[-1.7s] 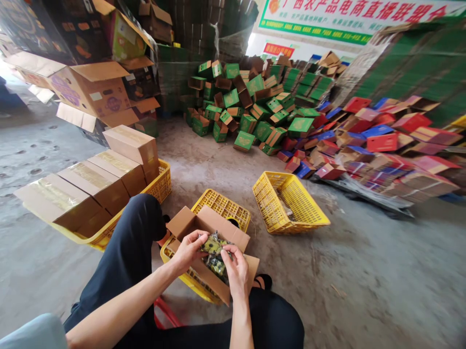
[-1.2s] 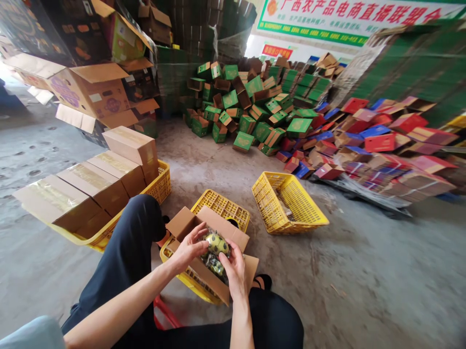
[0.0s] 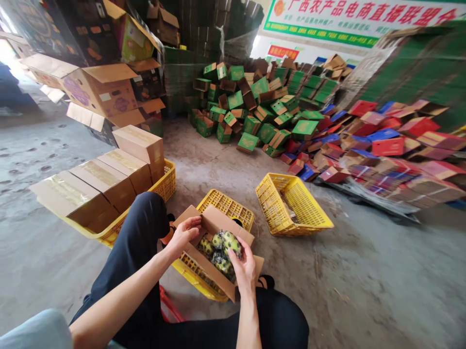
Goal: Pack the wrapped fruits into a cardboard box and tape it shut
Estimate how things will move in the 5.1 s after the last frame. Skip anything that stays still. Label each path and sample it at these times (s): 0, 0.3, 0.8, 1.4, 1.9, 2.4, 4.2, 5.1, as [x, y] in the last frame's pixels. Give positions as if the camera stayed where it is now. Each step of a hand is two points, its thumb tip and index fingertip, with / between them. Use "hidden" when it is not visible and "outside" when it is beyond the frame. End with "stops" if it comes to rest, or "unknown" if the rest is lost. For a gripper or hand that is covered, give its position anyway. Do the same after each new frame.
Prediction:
plastic-wrapped green fruit: [231, 243] [219, 242] [195, 234] hidden hidden hidden hidden hidden
plastic-wrapped green fruit: hidden hidden hidden [217, 239] [218, 242] [233, 240] [224, 241] [225, 243]
left hand: [202, 230]/[202, 219] [198, 222]/[199, 216] [202, 214]/[209, 209] [208, 246]/[204, 245] [214, 255]/[213, 243] [206, 237]/[211, 226] [201, 238]/[203, 235] [197, 243]/[204, 235]
right hand: [230, 248]/[236, 237] [218, 245]/[223, 234] [191, 237]/[192, 228] [220, 243]/[218, 236] [223, 242]/[221, 244] [242, 247]/[242, 254] [232, 246]/[233, 251] [233, 247]/[233, 251]

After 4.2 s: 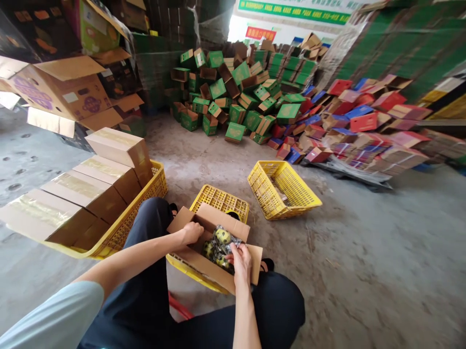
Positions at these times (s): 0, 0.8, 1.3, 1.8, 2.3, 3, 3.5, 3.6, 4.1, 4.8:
plastic-wrapped green fruit: [223, 238] [223, 239] [223, 240] [223, 240] [223, 238] [223, 245] [240, 237] [237, 237] [238, 241] [230, 267]
left hand: [199, 238]/[201, 233] [196, 242]/[202, 233] [214, 257]/[210, 245] [204, 249]/[205, 234] unknown
right hand: [231, 242]/[233, 246] [232, 242]/[233, 246] [232, 242]/[233, 246] [232, 242]/[234, 246] [233, 242]/[234, 245] [229, 251]/[227, 240] [245, 244]/[246, 243] [243, 244]/[245, 243] [246, 246]/[246, 240] [235, 248]/[237, 252]

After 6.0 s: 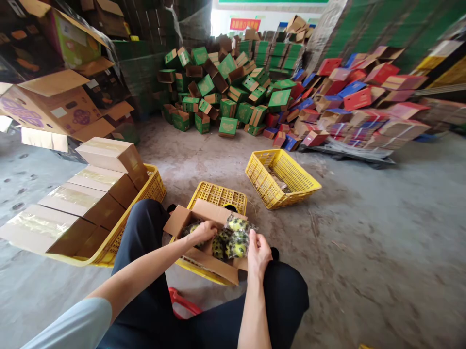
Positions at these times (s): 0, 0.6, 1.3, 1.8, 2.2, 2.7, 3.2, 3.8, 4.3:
left hand: [218, 230]/[218, 228] [213, 250]/[213, 235] [227, 248]/[227, 242] [225, 239]/[225, 239] [225, 242]/[224, 247] [220, 253]/[227, 248] [219, 251]/[229, 247] [222, 234]/[220, 237] [217, 232]/[216, 236]
right hand: [252, 229]/[248, 238] [251, 231]/[247, 241] [257, 231]/[251, 240] [257, 231]/[252, 241] [255, 230]/[249, 239] [262, 233]/[255, 240] stops

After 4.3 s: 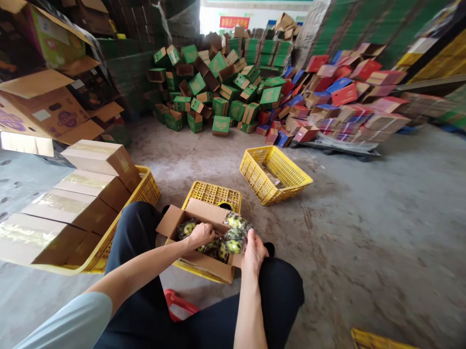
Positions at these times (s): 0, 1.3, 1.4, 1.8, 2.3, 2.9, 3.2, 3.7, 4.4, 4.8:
plastic-wrapped green fruit: [234, 245] [231, 247] [231, 248] [220, 251] [217, 259] [216, 253] [213, 251] hidden hidden hidden
plastic-wrapped green fruit: [234, 222] [232, 223] [230, 225] [218, 228] [198, 211] [192, 208] [191, 204] [192, 217] [193, 213] [192, 212]
right hand: [252, 229]/[247, 237] [249, 229]/[244, 239] [246, 229]/[242, 239] [231, 227]/[229, 236] [225, 244]/[225, 237] [219, 241]/[220, 238] [214, 233]/[216, 233] [204, 236]/[205, 232] [208, 233]/[209, 231] [209, 234]/[208, 229]

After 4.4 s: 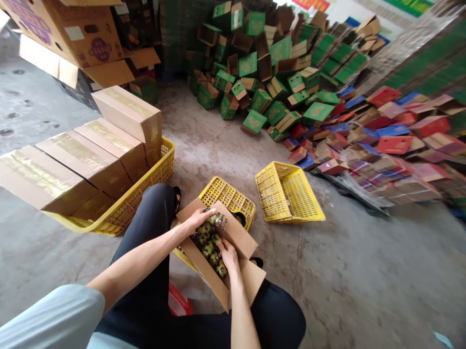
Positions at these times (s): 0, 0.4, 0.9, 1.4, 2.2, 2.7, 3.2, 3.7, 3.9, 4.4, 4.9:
plastic-wrapped green fruit: [216, 220] [215, 219] [212, 211] [212, 206] [216, 221] [205, 231] hidden hidden hidden hidden hidden
left hand: [218, 210]/[216, 214] [218, 209]/[216, 214] [211, 202]/[211, 205] [209, 197]/[210, 201] [216, 212]/[215, 214] [211, 239]/[214, 233] [200, 243]/[209, 234] [205, 252]/[211, 235] [206, 250]/[211, 236] [203, 229]/[210, 226] [205, 230]/[211, 229]
right hand: [219, 240]/[219, 237] [219, 242]/[219, 235] [208, 237]/[204, 221] [211, 230]/[210, 218] [226, 231]/[223, 223] [212, 252]/[212, 250] [218, 256]/[217, 246] [229, 268]/[230, 255] [226, 264]/[226, 255] [204, 253]/[206, 243] [226, 262]/[233, 262]

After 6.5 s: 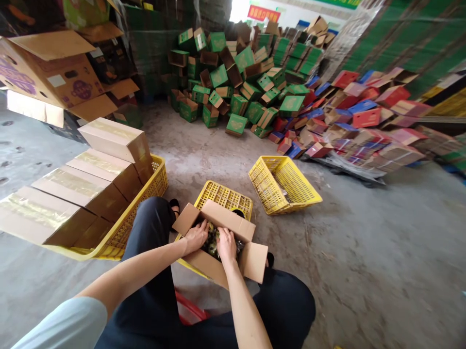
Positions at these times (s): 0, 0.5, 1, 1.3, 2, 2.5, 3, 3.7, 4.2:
plastic-wrapped green fruit: hidden hidden [212, 232] [242, 232] [250, 234] [227, 244] [227, 254] [225, 253] [226, 258]
left hand: [204, 234]/[211, 226] [202, 237]/[201, 237] [202, 243]/[200, 244] [213, 242]/[211, 236] [219, 244]/[226, 230] [205, 229]/[210, 228] [204, 226]/[207, 225] [208, 232]/[208, 227] [211, 241]/[210, 236]
right hand: [221, 236]/[217, 228] [209, 231]/[212, 223] [216, 226]/[217, 233] [252, 234]/[254, 239] [260, 241]/[260, 246] [223, 242]/[224, 239] [221, 238]/[221, 233] [209, 248]/[210, 245] [233, 252]/[227, 244]

